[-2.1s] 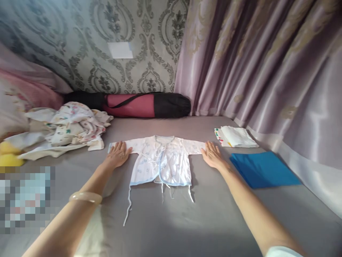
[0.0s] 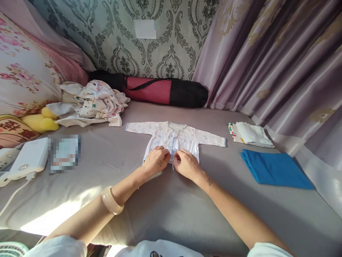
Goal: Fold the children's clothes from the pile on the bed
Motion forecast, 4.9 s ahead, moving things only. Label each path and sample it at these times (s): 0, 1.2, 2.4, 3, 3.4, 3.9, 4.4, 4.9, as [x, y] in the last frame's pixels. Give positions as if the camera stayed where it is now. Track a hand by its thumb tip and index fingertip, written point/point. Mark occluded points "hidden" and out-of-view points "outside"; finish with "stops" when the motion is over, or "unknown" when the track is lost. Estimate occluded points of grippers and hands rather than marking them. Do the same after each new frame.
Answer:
left hand: [168, 155]/[169, 158] [162, 154]/[166, 153] [147, 133]/[142, 128] [133, 125]/[128, 126] [129, 125]/[122, 127] stops
right hand: [177, 158]/[175, 159] [173, 161]/[170, 162] [202, 140]/[206, 134] [220, 138]/[222, 137] [220, 142]/[221, 141] [215, 127]/[216, 124] [186, 123]/[188, 119] [180, 124]/[181, 122]

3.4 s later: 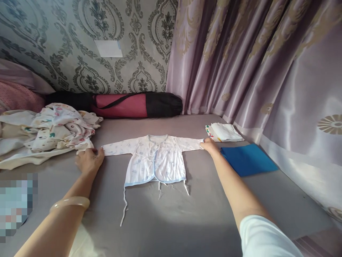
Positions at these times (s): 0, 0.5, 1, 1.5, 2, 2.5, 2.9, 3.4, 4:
left hand: [103, 149]/[95, 152] [103, 149]/[95, 152] [102, 148]/[96, 152] [102, 149]/[96, 152] [101, 148]/[96, 152] [103, 149]/[98, 152] [104, 149]/[98, 151] [105, 150]/[101, 153] [114, 132]/[109, 130]
right hand: [201, 145]/[202, 144] [193, 133]/[194, 130] [166, 134]/[167, 130] [160, 136]/[161, 133] [166, 142]/[171, 135] [152, 145]/[155, 137] [146, 151]/[149, 142] [170, 144]/[174, 137] [163, 142]/[161, 138]

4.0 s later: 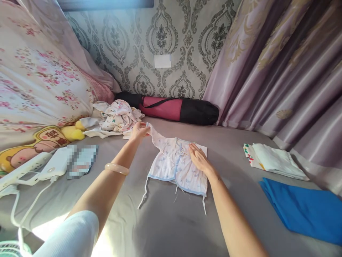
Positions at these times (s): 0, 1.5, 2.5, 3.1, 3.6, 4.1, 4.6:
left hand: [150, 128]/[147, 126] [167, 140]/[172, 139] [160, 147]/[163, 143] [166, 166]/[164, 153] [165, 165]/[164, 154] [164, 165]/[164, 155] [157, 161]/[156, 158]
right hand: [190, 148]/[188, 144] [192, 156]/[190, 152] [187, 152]/[187, 145] [166, 146]/[168, 140] [177, 149]/[181, 144] [195, 148]/[199, 143] [208, 158]/[207, 157]

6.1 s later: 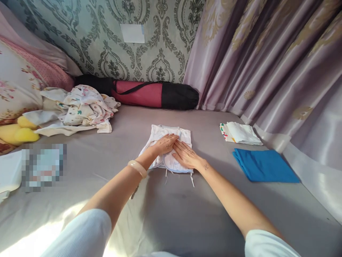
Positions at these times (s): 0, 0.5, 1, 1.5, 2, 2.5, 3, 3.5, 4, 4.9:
left hand: [172, 142]/[179, 137] [172, 141]/[177, 136] [159, 143]/[163, 137] [159, 170]/[156, 157] [146, 199]/[145, 174] [149, 165]/[159, 154] [135, 162]/[147, 154] [140, 163]/[147, 160] [143, 163]/[145, 163] [152, 128]/[149, 137]
right hand: [174, 154]/[171, 144] [174, 183]/[167, 167] [181, 197]/[168, 193] [150, 153]/[147, 146] [149, 157]/[147, 146] [161, 145]/[157, 137] [192, 161]/[193, 163] [196, 171]/[186, 165] [195, 164]/[193, 167] [189, 138]/[188, 141]

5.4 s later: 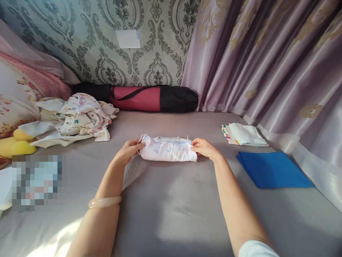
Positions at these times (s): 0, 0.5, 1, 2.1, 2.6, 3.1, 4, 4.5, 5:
left hand: [149, 144]/[148, 144] [149, 137]/[145, 139] [151, 140]/[149, 132] [166, 149]/[164, 141] [165, 149]/[155, 139] [155, 146]/[154, 140] [136, 145]/[140, 139] stops
right hand: [190, 149]/[191, 146] [193, 146]/[190, 142] [193, 144]/[191, 140] [170, 149]/[168, 143] [178, 147]/[179, 140] [187, 144]/[190, 138] [168, 143]/[170, 135] [162, 144]/[163, 139] [142, 147]/[147, 137]

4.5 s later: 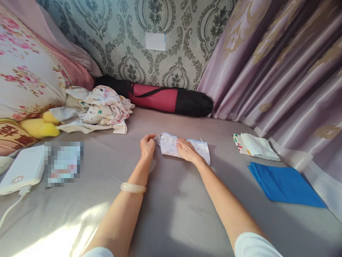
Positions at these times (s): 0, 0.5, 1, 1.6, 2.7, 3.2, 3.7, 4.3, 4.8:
white baby shirt with blue trim: [184, 148] [184, 149] [181, 148] [184, 149] [188, 150] [178, 147] [174, 148] stops
left hand: [152, 142]/[155, 137] [152, 141]/[155, 136] [156, 140]/[159, 137] [184, 149]/[183, 143] [189, 152]/[187, 145] [185, 153]/[186, 146] [166, 135]/[167, 137] [169, 137]/[165, 138] [166, 141]/[164, 136]
right hand: [177, 144]/[177, 139] [157, 144]/[162, 136] [190, 138]/[189, 132] [202, 149]/[206, 154] unknown

